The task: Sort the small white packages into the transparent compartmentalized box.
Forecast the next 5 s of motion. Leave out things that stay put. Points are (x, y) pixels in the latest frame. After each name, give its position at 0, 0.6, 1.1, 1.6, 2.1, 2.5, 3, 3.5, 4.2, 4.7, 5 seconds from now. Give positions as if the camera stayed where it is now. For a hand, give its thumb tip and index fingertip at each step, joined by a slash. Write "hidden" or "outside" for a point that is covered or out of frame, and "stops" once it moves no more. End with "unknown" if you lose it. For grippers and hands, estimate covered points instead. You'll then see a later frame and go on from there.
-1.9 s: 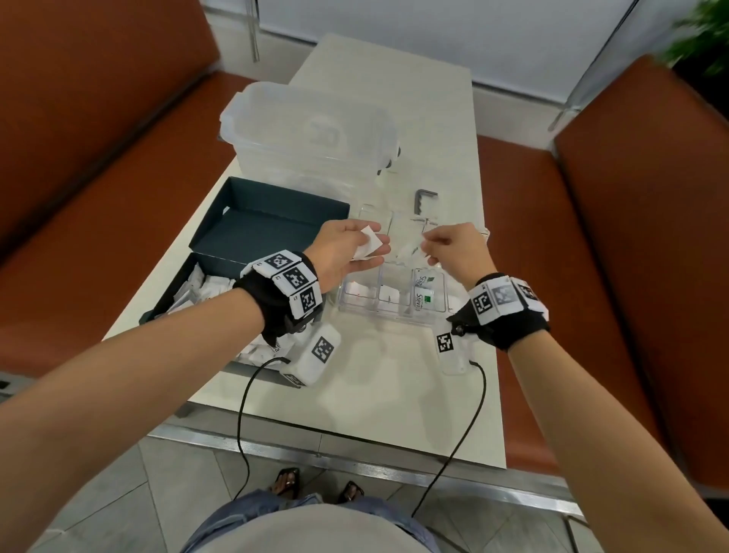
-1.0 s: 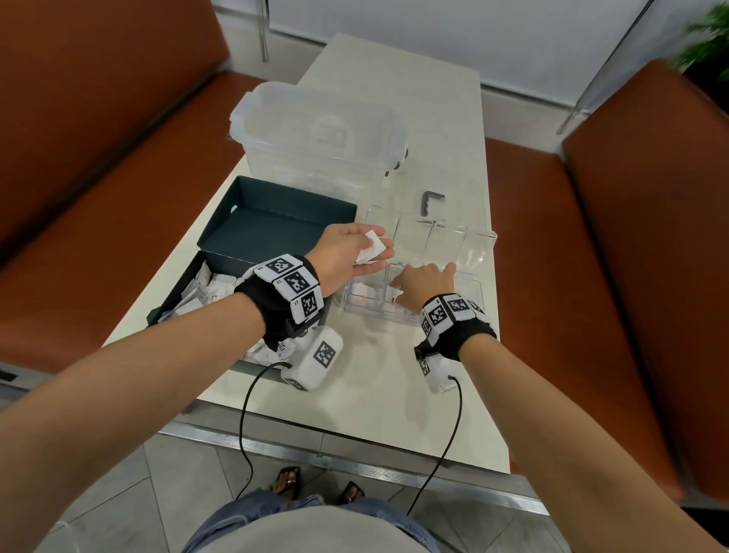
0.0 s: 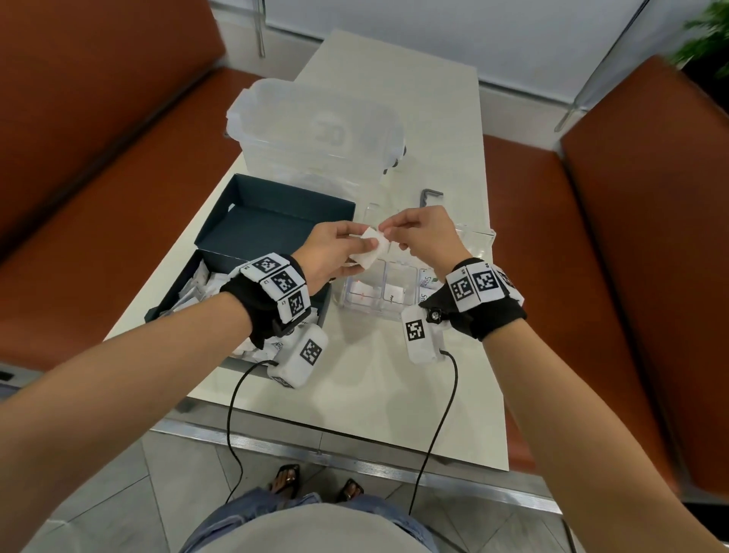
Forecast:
small white package: (370, 247) (374, 260) (365, 276) (357, 290) (362, 293) hidden hidden hidden hidden hidden hidden
bunch of small white packages: hidden hidden hidden hidden hidden hidden hidden hidden (215, 294) (266, 260) (290, 241)
left hand: (376, 246)/(375, 235) (351, 245)/(351, 240) (339, 247)/(347, 242) (343, 247)/(351, 243) (329, 233)/(337, 230) (262, 229)/(269, 228) (185, 284)/(189, 269) (188, 289)/(187, 284) (191, 290)/(190, 282) (249, 191)/(256, 200) (296, 223)/(309, 226)
right hand: (389, 233)/(381, 228) (383, 242)/(373, 240) (373, 275)/(371, 272) (356, 287)/(363, 277) (365, 246)/(357, 240) (279, 224)/(274, 211) (239, 307)/(255, 297) (194, 307)/(214, 300) (223, 280)/(231, 280) (266, 248)/(269, 251) (289, 236)/(293, 234)

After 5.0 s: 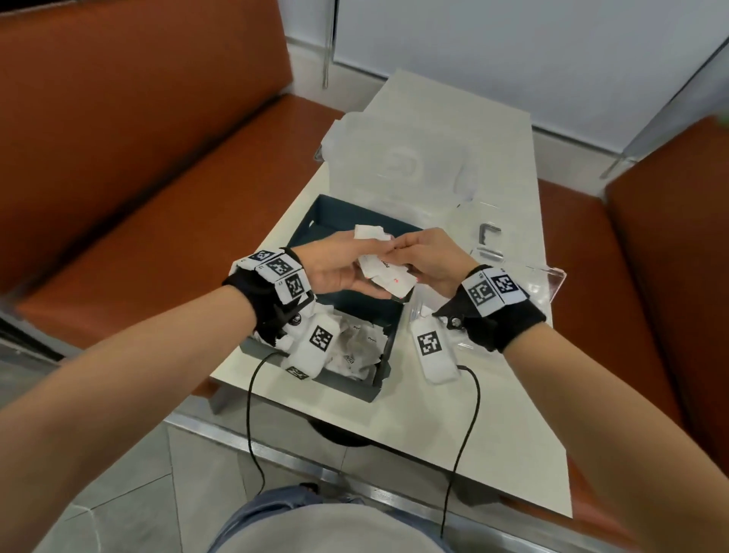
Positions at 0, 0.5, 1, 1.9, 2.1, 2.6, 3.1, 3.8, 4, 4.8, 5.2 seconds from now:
bunch of small white packages: (382, 261) (385, 241) (403, 243) (393, 253) (393, 254) (394, 252) (408, 255) (442, 260) (443, 260) (434, 260) (435, 263)
small white package: hidden (413, 259) (448, 288) hidden hidden (433, 314) hidden hidden hidden hidden hidden
small white package: hidden hidden hidden hidden hidden hidden (439, 265) (483, 291) (472, 311) (459, 315) (460, 322)
left hand: (393, 246)/(400, 250) (399, 247)/(397, 234) (417, 253)/(416, 237) (407, 261)/(404, 247) (407, 262)/(405, 247) (408, 259)/(405, 245) (425, 262)/(424, 249) (463, 274)/(458, 258) (462, 275)/(457, 259) (452, 273)/(448, 258) (455, 259)/(452, 261)
right hand: (382, 256)/(381, 256) (416, 254)/(412, 254) (463, 280)/(454, 275) (427, 304)/(421, 302) (422, 308)/(422, 304) (435, 264)/(428, 266) (443, 273)/(444, 273) (499, 286)/(494, 285) (486, 297)/(481, 300) (461, 310)/(454, 302) (470, 295)/(460, 292)

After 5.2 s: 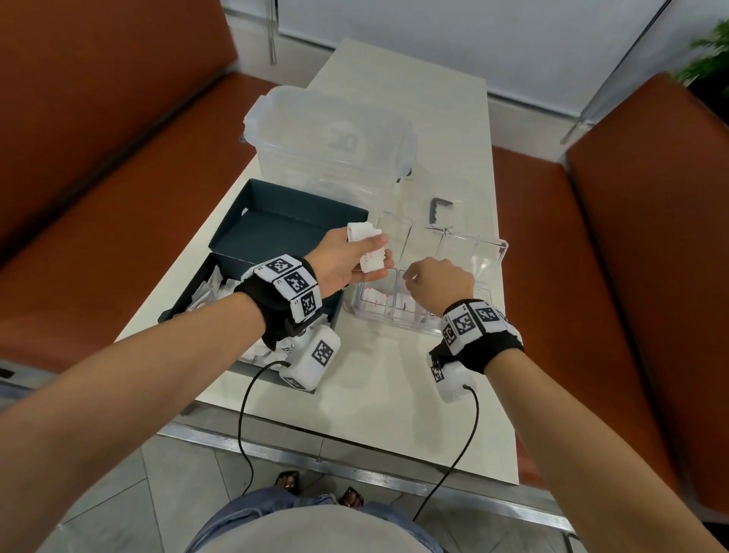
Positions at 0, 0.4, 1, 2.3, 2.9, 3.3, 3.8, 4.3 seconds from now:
bunch of small white packages: (367, 244) (373, 247) (370, 243) (352, 244) (350, 248) (352, 249) (386, 254) (416, 264)
small white package: hidden hidden hidden hidden hidden hidden (399, 274) (441, 280)
left hand: (386, 238)/(386, 240) (374, 233)/(387, 238) (385, 244)/(386, 236) (361, 247)/(362, 235) (359, 250)/(358, 237) (365, 249)/(360, 237) (410, 261)/(399, 249) (437, 280)/(430, 261)
right hand: (411, 274)/(403, 271) (378, 248)/(389, 242) (392, 254)/(398, 245) (385, 277)/(376, 278) (366, 289)/(371, 286) (379, 271)/(374, 275) (414, 257)/(409, 254) (450, 270)/(446, 264)

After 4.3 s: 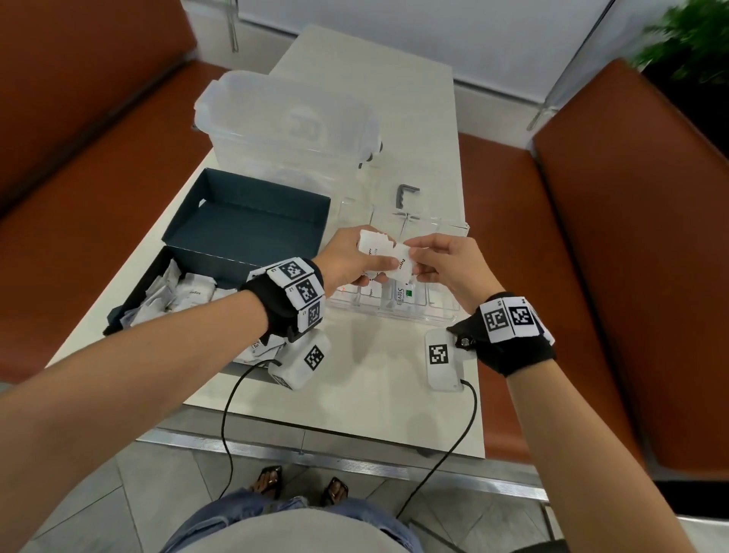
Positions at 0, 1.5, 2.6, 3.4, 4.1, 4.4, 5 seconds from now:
bunch of small white packages: (377, 249) (349, 246) (348, 237) (345, 232) (332, 235) stops
small white package: hidden hidden (392, 229) (369, 242) (381, 262) (370, 285) (368, 286)
left hand: (398, 263)/(392, 245) (360, 229)/(361, 234) (360, 242)/(353, 226) (367, 244)/(359, 226) (353, 250)/(344, 229) stops
right hand: (411, 253)/(406, 248) (375, 272)/(369, 270) (400, 232)/(398, 230) (377, 244)/(388, 235) (388, 246)/(388, 244) (380, 270)/(377, 273) (375, 275)/(365, 270)

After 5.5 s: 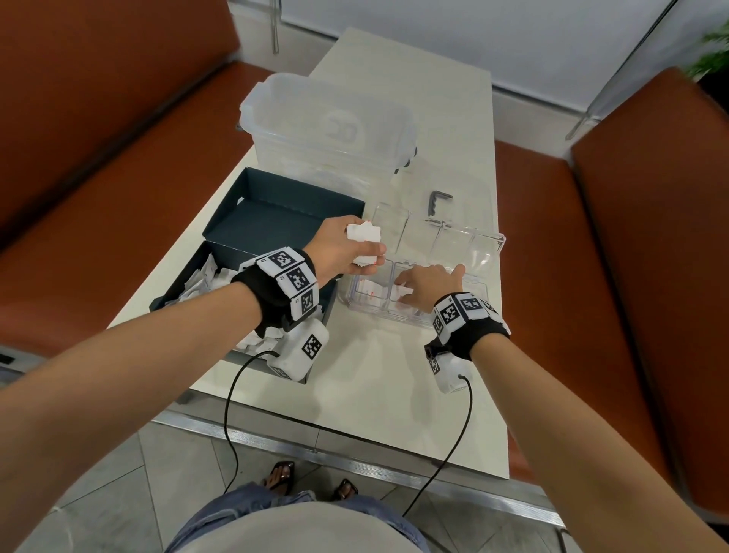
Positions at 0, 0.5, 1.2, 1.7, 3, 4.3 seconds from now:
bunch of small white packages: (363, 241) (380, 250) (375, 234) (382, 244) (334, 234) (361, 227)
left hand: (384, 252)/(376, 234) (376, 255)/(393, 237) (394, 242)/(392, 224) (394, 231)/(395, 232) (347, 225)/(346, 223) (370, 232)/(375, 213)
right hand: (397, 297)/(395, 281) (392, 238)/(400, 227) (425, 242)/(424, 231) (418, 237)/(421, 238) (382, 271)/(382, 276) (397, 226)/(400, 221)

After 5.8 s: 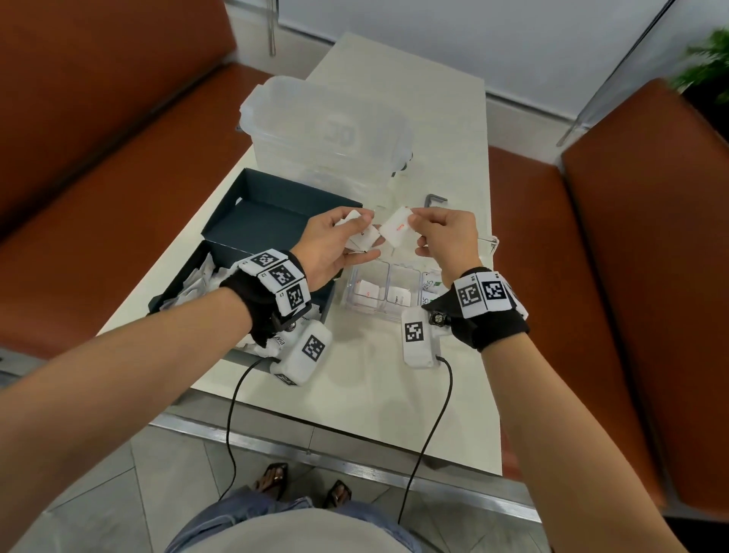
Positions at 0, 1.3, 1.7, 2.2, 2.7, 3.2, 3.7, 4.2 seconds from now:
bunch of small white packages: (360, 231) (340, 251) (341, 247) (341, 251) (333, 250) (336, 244) (337, 231) (332, 218)
small white package: (396, 226) (367, 256) (367, 251) (364, 259) (365, 289) stops
left hand: (370, 220)/(374, 219) (357, 248)/(359, 245) (360, 246)/(360, 241) (358, 261)/(361, 250) (354, 260)/(355, 248) (334, 251)/(347, 233) (354, 236)/(351, 214) (359, 222)/(353, 213)
right hand: (414, 217)/(411, 214) (381, 250)/(373, 240) (379, 244)/(376, 234) (372, 247)/(368, 239) (374, 274)/(368, 276) (373, 261)/(365, 260) (368, 220)/(372, 214) (370, 216)/(375, 207)

